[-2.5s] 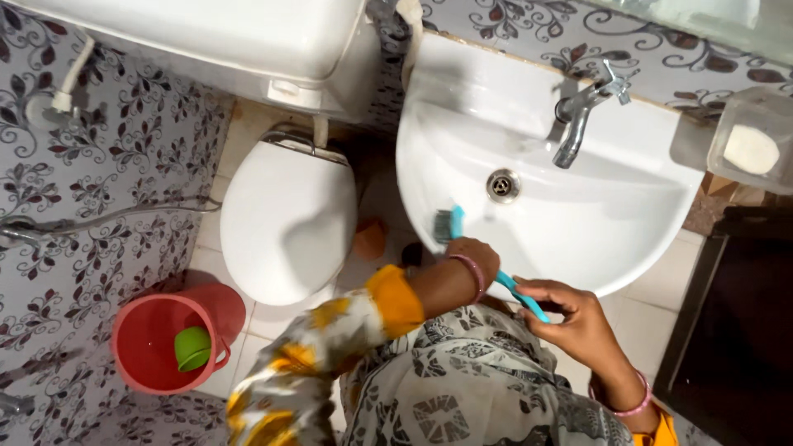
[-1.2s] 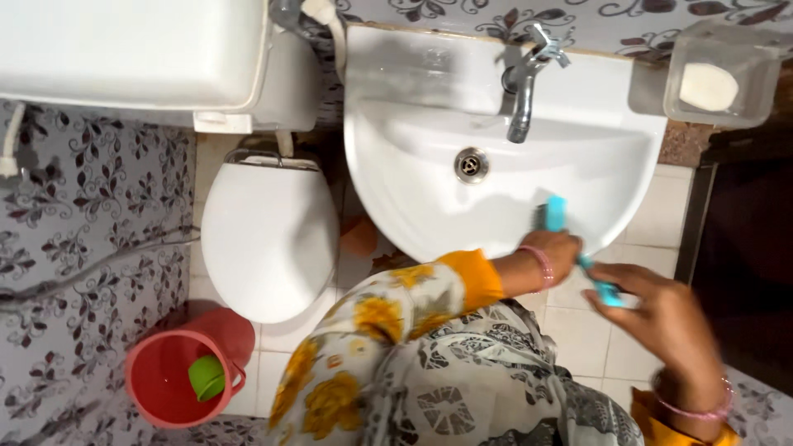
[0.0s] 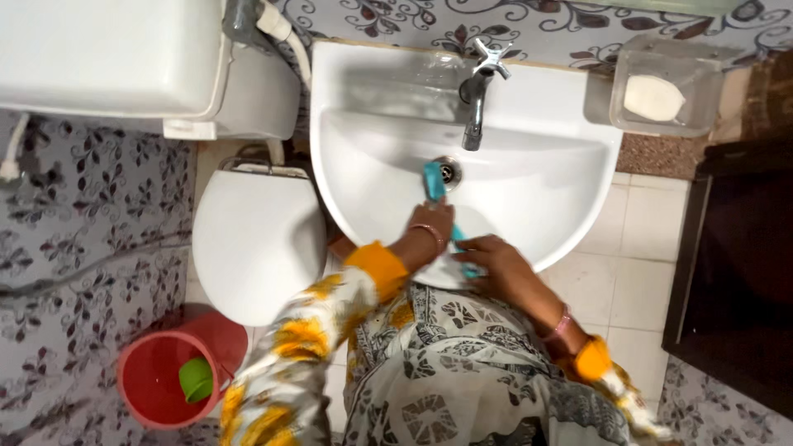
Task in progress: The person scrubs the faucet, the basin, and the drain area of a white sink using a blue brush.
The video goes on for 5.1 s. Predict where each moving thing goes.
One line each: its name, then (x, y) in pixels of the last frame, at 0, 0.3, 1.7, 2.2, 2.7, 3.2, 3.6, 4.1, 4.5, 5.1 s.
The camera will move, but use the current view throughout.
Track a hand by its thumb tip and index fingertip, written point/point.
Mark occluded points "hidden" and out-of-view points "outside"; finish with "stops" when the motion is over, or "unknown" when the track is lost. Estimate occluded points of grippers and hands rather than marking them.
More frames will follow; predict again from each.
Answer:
blue scrub brush: (451, 223) (451, 229) (656, 221) (508, 197) (630, 234) (538, 233) (586, 224) (567, 254) (530, 237) (486, 223)
left hand: (443, 232)/(448, 205) (446, 229)/(445, 219) (641, 231)/(631, 206) (492, 199)/(484, 185) (612, 239)/(597, 238) (520, 235)/(519, 230) (570, 229)/(565, 216) (555, 268)/(550, 239) (517, 242)/(513, 227) (475, 226)/(471, 211)
right hand: (459, 283)/(448, 256) (477, 281)/(461, 266) (724, 290)/(704, 256) (565, 236)/(541, 224) (708, 261)/(678, 236) (589, 260)/(567, 244) (655, 258)/(629, 236) (628, 296)/(596, 270) (580, 269)/(560, 249) (532, 282)/(510, 248)

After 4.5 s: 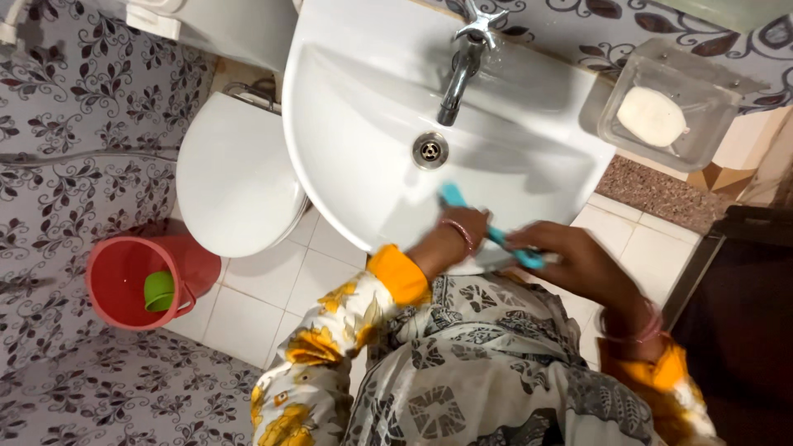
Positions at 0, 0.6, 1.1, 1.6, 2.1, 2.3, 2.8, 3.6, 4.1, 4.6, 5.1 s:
blue scrub brush: (487, 229) (446, 205) (429, 211) (423, 214) (444, 214) (438, 233) (422, 243) (460, 249) (353, 194) (438, 241) (448, 237)
left hand: (480, 235)/(481, 219) (442, 209)/(442, 193) (424, 222)/(425, 204) (420, 217)/(424, 205) (377, 188)/(397, 160) (372, 182)/(387, 158) (423, 275)/(450, 237) (466, 275)/(485, 256) (363, 218)/(355, 215) (451, 269)/(434, 256) (465, 260)/(441, 253)
right hand: (517, 269)/(502, 243) (468, 272)/(454, 233) (450, 268)/(440, 231) (433, 265)/(427, 230) (455, 263)/(450, 239) (444, 276)/(440, 252) (409, 299)/(394, 259) (432, 286)/(450, 256) (347, 226)/(349, 194) (430, 266)/(443, 240) (456, 265)/(453, 231)

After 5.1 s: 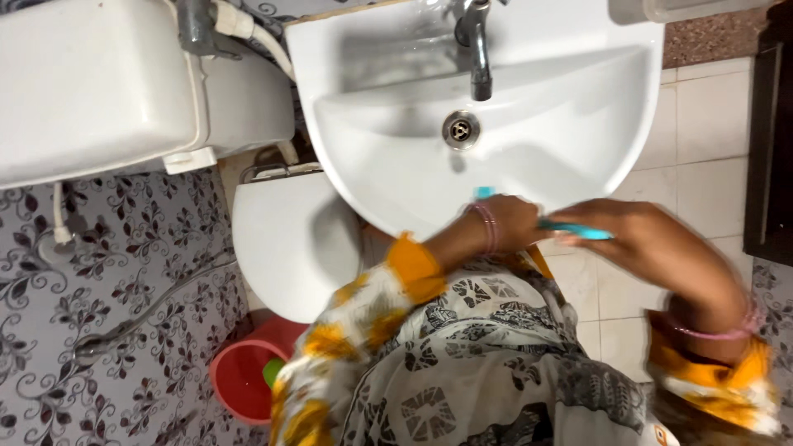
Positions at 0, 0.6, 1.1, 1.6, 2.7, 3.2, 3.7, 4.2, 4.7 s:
blue scrub brush: (537, 222) (478, 229) (478, 222) (492, 236) (614, 129) (705, 70) (688, 63) (584, 172) (484, 190)
left hand: (560, 234)/(528, 235) (489, 247)/(460, 242) (476, 237)/(468, 232) (495, 261)/(480, 246) (617, 139)/(605, 128) (713, 75)/(696, 63) (692, 76)/(676, 52) (580, 180)/(572, 164) (487, 198)/(481, 190)
right hand: (569, 249)/(548, 217) (515, 259)/(496, 231) (507, 256)/(491, 229) (523, 275)/(504, 248) (663, 150)/(662, 123) (786, 85)/outside (775, 67)/(784, 24) (652, 203)/(635, 183) (530, 230)/(510, 206)

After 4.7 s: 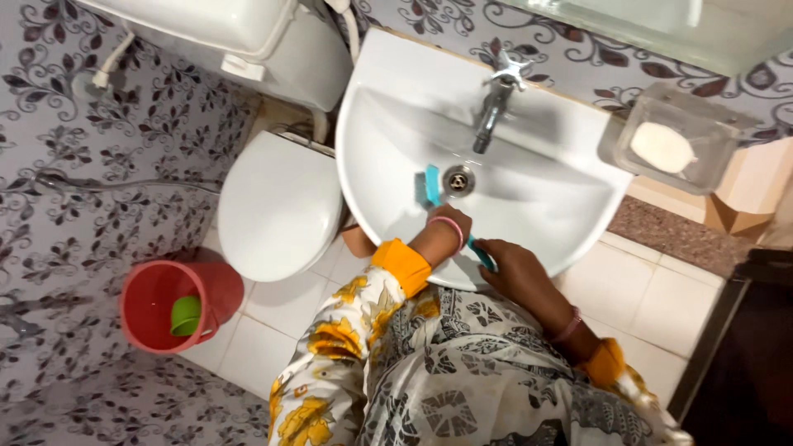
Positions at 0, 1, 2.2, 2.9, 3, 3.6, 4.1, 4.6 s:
blue scrub brush: (460, 225) (446, 219) (462, 234) (460, 217) (460, 213) (460, 209) (457, 221) (439, 194)
left hand: (459, 238)/(458, 231) (455, 229)/(460, 225) (464, 241)/(468, 234) (466, 226)/(470, 218) (465, 222)/(469, 214) (468, 214)/(471, 209) (463, 227)/(467, 223) (453, 205)/(459, 193)
right hand: (478, 269)/(472, 242) (450, 260)/(440, 228) (488, 263)/(488, 245) (467, 255)/(474, 244) (465, 254)/(471, 244) (465, 246)/(473, 253) (463, 253)/(470, 219) (437, 238)/(427, 214)

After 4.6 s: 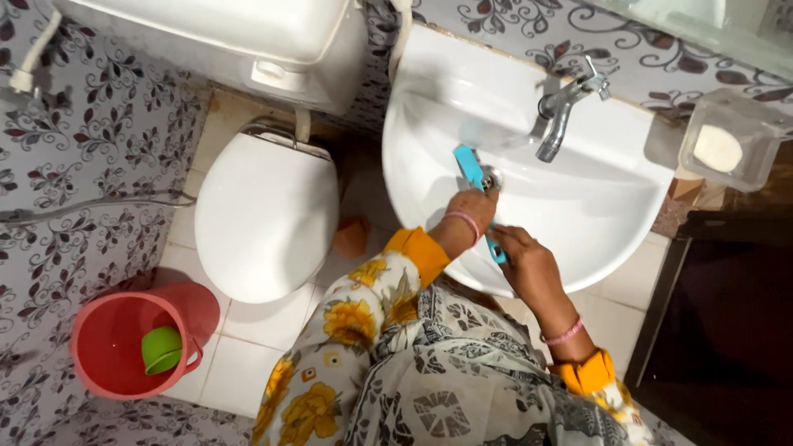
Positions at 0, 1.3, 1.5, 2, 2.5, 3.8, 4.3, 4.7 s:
blue scrub brush: (482, 206) (485, 208) (481, 237) (474, 232) (453, 206) (403, 95) (528, 132) (430, 98)
left hand: (485, 213)/(488, 199) (482, 220)/(481, 217) (477, 247)/(476, 241) (468, 243)/(468, 232) (450, 223)/(449, 205) (383, 129)/(411, 92) (485, 145)/(532, 126) (396, 116)/(434, 90)
right hand: (502, 258)/(491, 234) (502, 260)/(505, 240) (503, 280)/(504, 255) (491, 275)/(494, 249) (464, 267)/(465, 233) (405, 173)/(398, 148) (505, 214)/(509, 179) (431, 187)/(426, 154)

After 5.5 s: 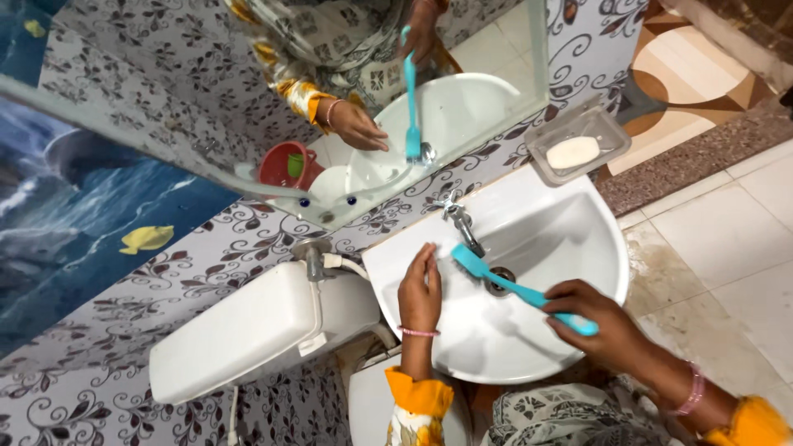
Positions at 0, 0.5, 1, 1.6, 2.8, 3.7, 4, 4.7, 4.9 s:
blue scrub brush: (522, 291) (588, 199) (554, 148) (505, 157) (549, 144) (544, 156) (578, 136) (579, 166) (586, 163)
left hand: (436, 266)/(436, 248) (489, 250)/(490, 227) (498, 245)/(496, 222) (506, 230)/(501, 212) (509, 234)/(501, 214) (510, 233)/(491, 211) (517, 240)/(495, 213) (511, 231)/(497, 207) (510, 231)/(496, 207)
right hand: (550, 327)/(545, 314) (626, 216)/(633, 197) (585, 139)/(579, 127) (538, 145)/(528, 135) (586, 130)/(578, 120) (582, 146)/(576, 136) (618, 122)/(610, 109) (624, 161)/(618, 146) (634, 159)/(629, 145)

